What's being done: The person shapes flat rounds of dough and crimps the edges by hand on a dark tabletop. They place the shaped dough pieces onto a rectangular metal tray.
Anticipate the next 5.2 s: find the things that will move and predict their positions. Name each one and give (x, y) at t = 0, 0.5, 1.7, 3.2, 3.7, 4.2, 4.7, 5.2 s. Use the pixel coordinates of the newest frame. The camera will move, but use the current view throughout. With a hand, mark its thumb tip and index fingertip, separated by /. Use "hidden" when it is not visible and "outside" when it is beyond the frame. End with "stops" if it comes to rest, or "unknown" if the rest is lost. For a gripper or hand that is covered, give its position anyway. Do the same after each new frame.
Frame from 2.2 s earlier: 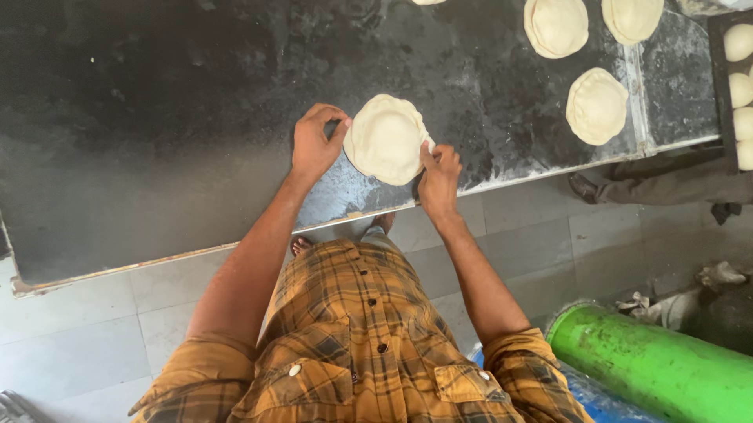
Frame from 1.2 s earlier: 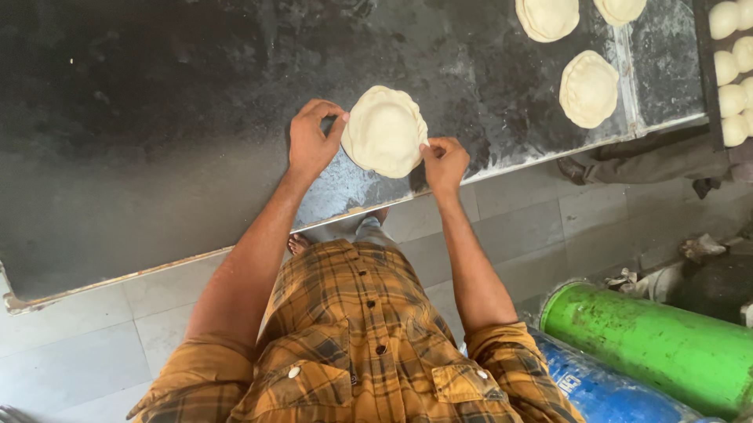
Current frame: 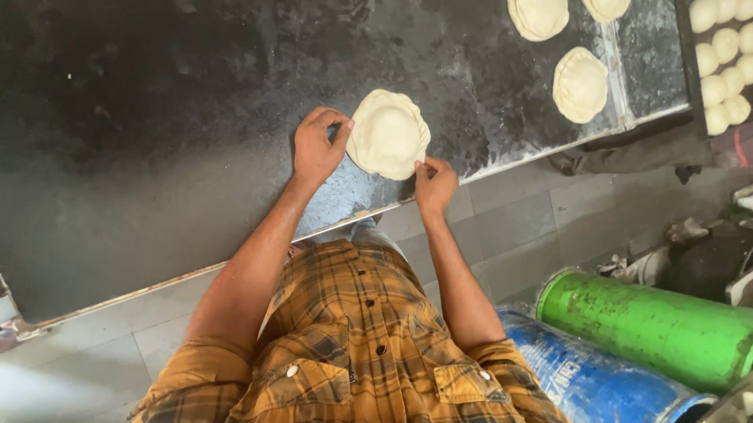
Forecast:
round of dough with crimped edge: (387, 134) (389, 132) (371, 149) (360, 128) stops
left hand: (348, 124)/(345, 121) (357, 121)/(350, 109) (381, 117)/(368, 108) (281, 144)/(265, 129) (287, 145)/(277, 136) (289, 146)/(279, 137) stops
right hand: (417, 161)/(426, 157) (416, 174)/(425, 159) (439, 141)/(453, 126) (396, 106)/(396, 96) (411, 129)/(396, 116) (399, 134)/(392, 122) (400, 129)/(399, 121) (398, 135)/(404, 125)

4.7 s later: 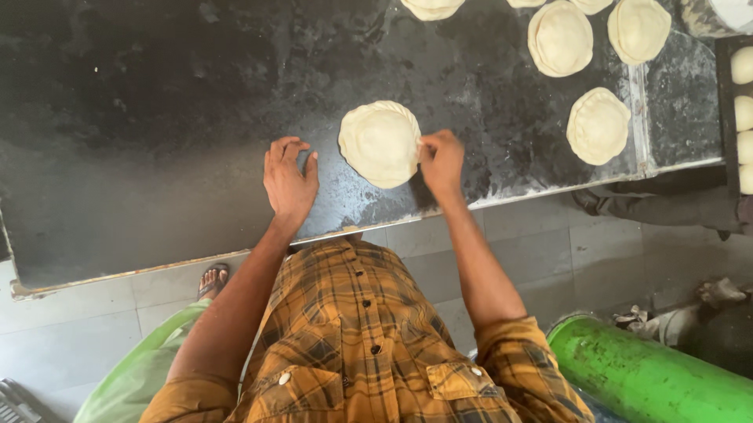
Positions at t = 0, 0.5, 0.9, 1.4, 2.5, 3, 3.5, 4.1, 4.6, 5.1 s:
round of dough with crimped edge: (380, 143) (382, 142) (382, 137) (382, 134) (391, 134) (393, 135) (400, 135) (354, 140) (330, 129) (334, 124)
left hand: (313, 157)/(306, 149) (315, 155)/(310, 149) (318, 152)/(312, 146) (320, 151)/(314, 144) (333, 154)/(329, 150) (336, 155)/(333, 151) (388, 117)/(373, 84) (360, 131)/(376, 86) (265, 141)/(251, 122) (277, 141)/(270, 130)
right hand: (423, 148)/(422, 140) (420, 154)/(427, 144) (426, 163)/(430, 149) (408, 183)/(412, 159) (417, 171)/(421, 164) (410, 169)/(419, 168) (428, 175)/(440, 158) (370, 144)/(396, 128) (372, 120)/(373, 109) (375, 138)/(365, 124)

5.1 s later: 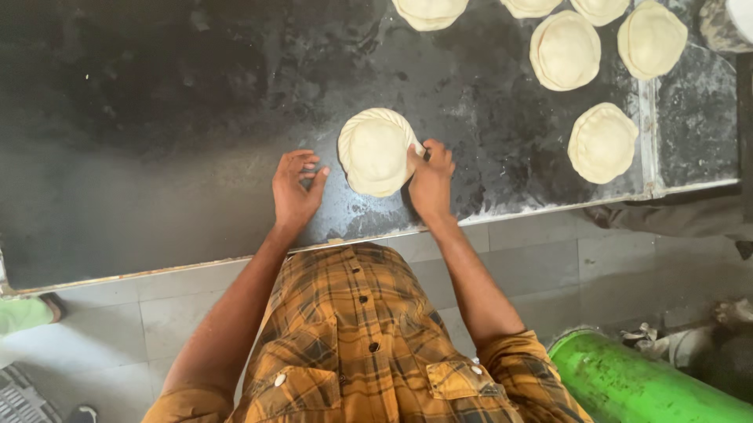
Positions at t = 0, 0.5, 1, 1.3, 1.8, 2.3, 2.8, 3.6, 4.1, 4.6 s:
round of dough with crimped edge: (378, 152) (380, 147) (381, 146) (383, 146) (385, 144) (387, 142) (394, 140) (399, 137) (412, 137) (400, 147)
left hand: (325, 170)/(318, 159) (330, 168)/(323, 160) (333, 168)/(327, 161) (336, 169)/(330, 161) (341, 167)/(334, 161) (345, 167)/(339, 163) (353, 166)/(348, 163) (357, 164)/(353, 162) (425, 119)/(417, 88) (404, 141)/(405, 104)
right hand: (418, 165)/(409, 151) (412, 170)/(410, 154) (417, 161)/(417, 152) (425, 167)/(427, 156) (414, 185)/(413, 167) (414, 174)/(419, 163) (419, 171)/(428, 166) (406, 180)/(413, 171) (430, 152)/(453, 141) (418, 150)/(440, 128)

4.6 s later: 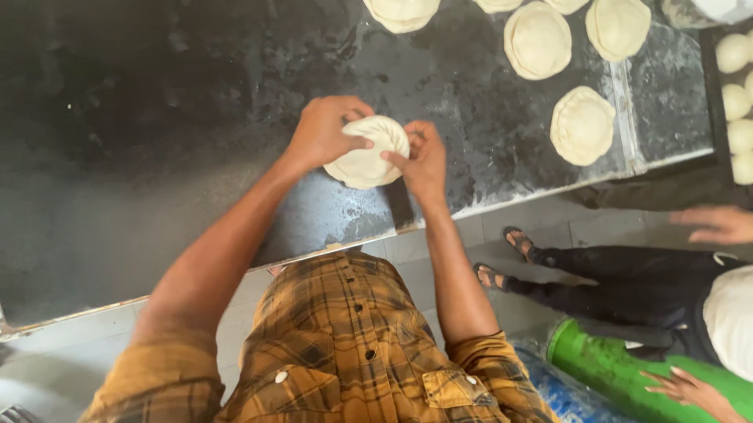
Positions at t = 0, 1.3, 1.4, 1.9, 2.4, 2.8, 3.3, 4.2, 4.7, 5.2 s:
round of dough with crimped edge: (367, 152) (358, 138) stops
left hand: (369, 145)/(367, 108) (302, 170)/(292, 162) (303, 169)/(292, 161) (300, 169)/(290, 163) (302, 167)/(292, 161) (305, 168)/(295, 162) (306, 170)/(297, 165) (311, 169)/(302, 164) stops
right hand: (386, 153)/(406, 129) (397, 144)/(397, 138) (396, 159)/(390, 148) (394, 151)/(393, 141) (394, 154)/(401, 148) (389, 170)/(380, 164) (386, 166)/(387, 166) (374, 174)/(374, 171) (389, 178)/(384, 172) (387, 167)/(382, 166)

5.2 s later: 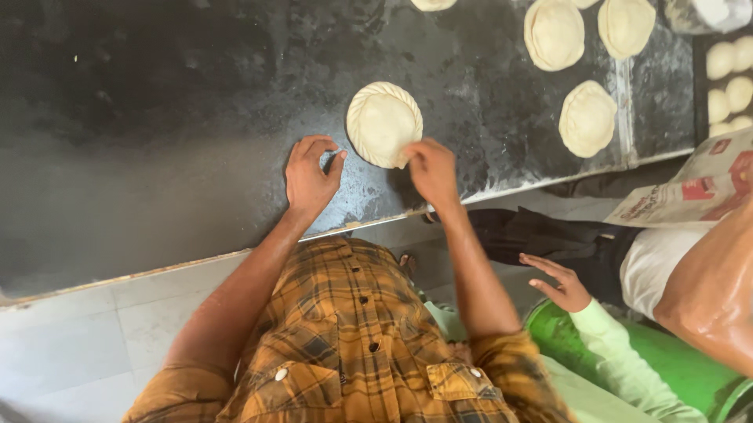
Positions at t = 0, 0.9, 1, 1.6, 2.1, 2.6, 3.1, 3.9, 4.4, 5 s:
round of dough with crimped edge: (384, 125) (389, 122) (394, 122) (398, 114) (406, 109) (399, 107) (403, 141) (400, 142) (400, 141) (403, 128)
left hand: (342, 153)/(335, 149) (351, 152)/(342, 142) (373, 158)/(361, 127) (393, 170)/(393, 114) (433, 124)/(441, 94) (463, 144)/(470, 99) (407, 172)/(393, 129) (331, 149)/(326, 134) (328, 137)/(325, 131) (340, 133)/(335, 129)
right hand: (414, 156)/(409, 155) (421, 140)/(418, 132) (407, 148)/(429, 116) (372, 191)/(400, 112) (409, 129)/(441, 78) (543, 120)/(601, 122) (385, 208)/(403, 131) (363, 189)/(386, 112) (336, 203)/(370, 135) (386, 168)/(417, 119)

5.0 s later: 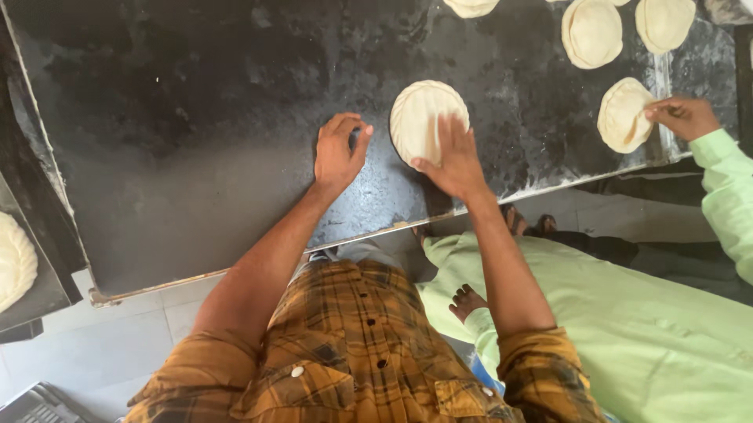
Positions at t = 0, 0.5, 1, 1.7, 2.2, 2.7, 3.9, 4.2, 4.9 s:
round of dough with crimped edge: (429, 126) (449, 124) (452, 128) (489, 120) (391, 112) (32, 50) outside outside hidden
left hand: (368, 131)/(363, 128) (379, 127)/(372, 123) (431, 110)/(413, 87) (453, 121)/(453, 97) (369, 114)/(364, 102) (51, 29)/(58, 26) (145, 154)/(139, 149) (293, 166)/(288, 159) (483, 187)/(481, 168)
right hand: (412, 166)/(443, 116) (401, 142)/(431, 91) (466, 113)/(485, 92) (484, 123)/(500, 105) (513, 55)/(432, 7) (142, 13)/outside (110, 33)/outside (318, 128)/(321, 97) (485, 199)/(495, 179)

